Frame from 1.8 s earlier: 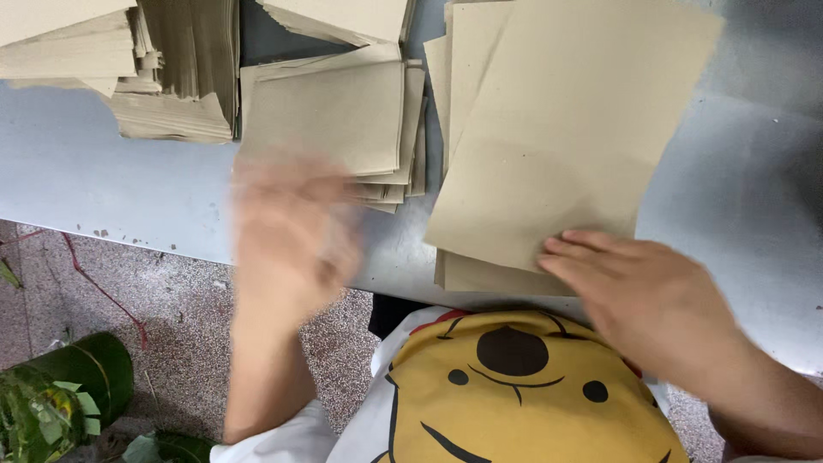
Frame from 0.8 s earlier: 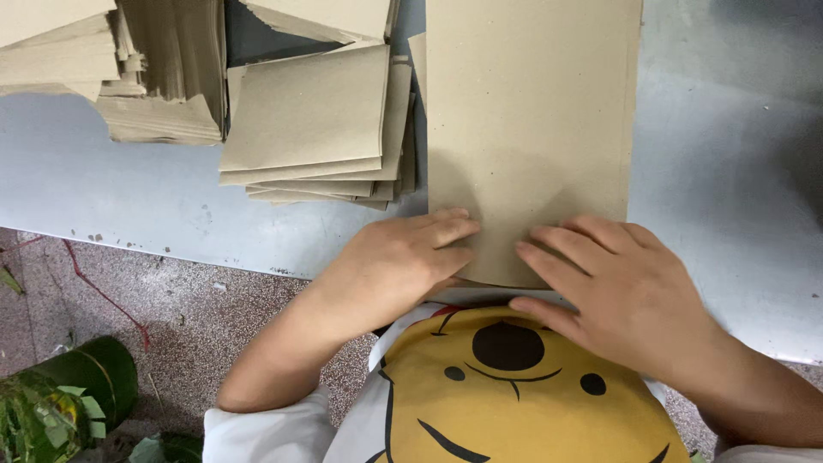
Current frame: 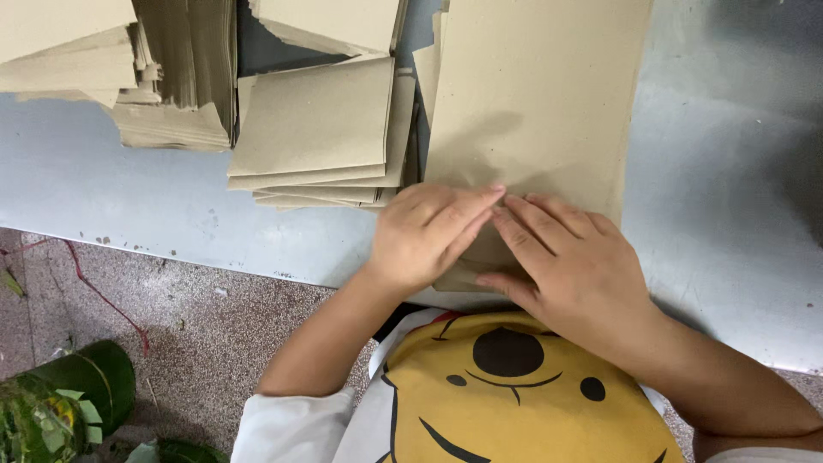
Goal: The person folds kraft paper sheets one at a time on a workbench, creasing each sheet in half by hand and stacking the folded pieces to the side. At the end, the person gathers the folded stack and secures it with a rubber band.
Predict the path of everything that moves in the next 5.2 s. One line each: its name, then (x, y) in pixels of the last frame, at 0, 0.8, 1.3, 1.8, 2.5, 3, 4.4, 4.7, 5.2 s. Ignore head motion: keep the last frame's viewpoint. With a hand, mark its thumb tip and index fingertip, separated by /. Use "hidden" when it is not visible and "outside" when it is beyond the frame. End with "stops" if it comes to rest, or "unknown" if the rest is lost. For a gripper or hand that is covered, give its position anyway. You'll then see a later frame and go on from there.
kraft paper sheet: (534, 122) (586, 248) (578, 118) (624, 253) (535, 256) (510, 257) (307, 121) stops
kraft paper sheet: hidden (532, 135) (532, 135) (532, 135) (532, 135) (532, 135) (535, 135) (507, 217) (557, 203)
left hand: (487, 216)/(492, 186) (411, 214)/(429, 181) (447, 187)/(444, 153) (524, 261)/(498, 211) (502, 242)/(488, 238) (407, 279)/(421, 279) (456, 273)/(453, 265) (508, 290)/(456, 150) (509, 233)/(512, 184)
right hand: (489, 280)/(503, 214) (799, 182)/(767, 171) (669, 187)/(692, 163) (629, 272)/(610, 225) (593, 245)/(623, 175) (601, 220)/(618, 207) (530, 292)/(526, 258) (615, 280)/(603, 270) (589, 217)/(591, 195)

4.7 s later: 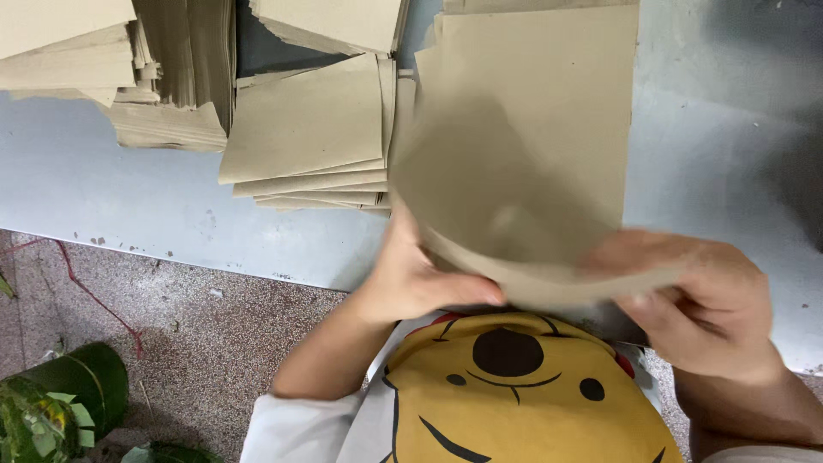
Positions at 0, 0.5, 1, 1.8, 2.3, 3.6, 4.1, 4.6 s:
kraft paper sheet: (508, 219) (557, 205) (540, 315) (324, 125) hidden hidden hidden hidden
stack of folded kraft papers: (316, 135) (316, 135) (316, 135) (336, 140) (340, 135) (605, 211) (598, 221) (582, 220)
left hand: (508, 291)/(456, 151) (508, 234)/(511, 185) (522, 319)/(503, 309) (289, 208)/(297, 160) (310, 180)/(322, 161) (550, 295)/(429, 135) (531, 277)/(518, 277) (522, 271)/(439, 143)
right hand: (614, 281)/(603, 271) (588, 218)/(590, 197) (542, 277)/(555, 263) (388, 230)/(347, 160) (375, 215)/(349, 158) (744, 299)/(769, 122) (708, 241)/(715, 187) (634, 269)/(801, 111)

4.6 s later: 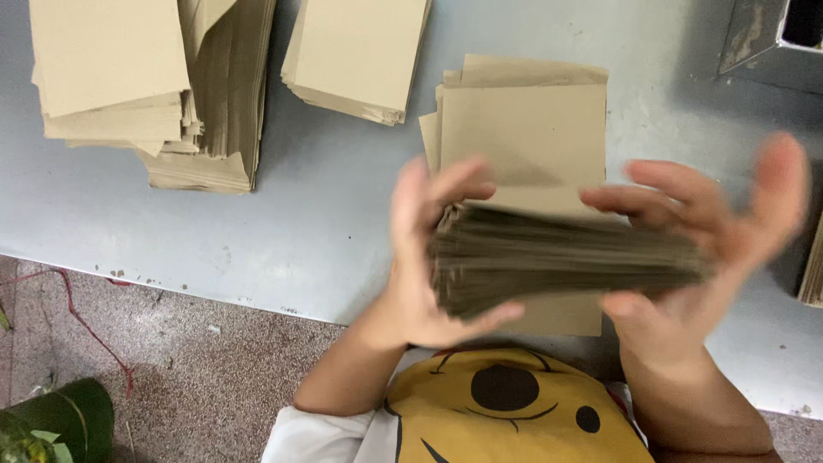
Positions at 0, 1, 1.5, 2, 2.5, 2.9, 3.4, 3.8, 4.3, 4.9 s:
stack of folded kraft papers: (566, 261) (532, 149) (386, 48) (354, 68) (325, 168) (513, 220) (513, 216) (534, 196) (497, 225) (500, 350)
stack of folded kraft papers: (356, 54) (356, 54) (356, 54) (331, 79) hidden hidden hidden hidden hidden hidden
left hand: (516, 307)/(440, 191) (512, 226)/(483, 183) (375, 19)/outside (336, 17)/(302, 23) (298, 207)/(250, 114) (446, 224)/(425, 152) (466, 260)/(461, 211) (434, 208)/(460, 179) (410, 226)/(466, 187) (429, 343)/(474, 273)
right hand: (615, 306)/(748, 172) (524, 107)/(565, 106) (403, 21)/outside (375, 47)/(379, 24) (376, 162)/(430, 23) (539, 258)/(534, 198) outside outside outside outside

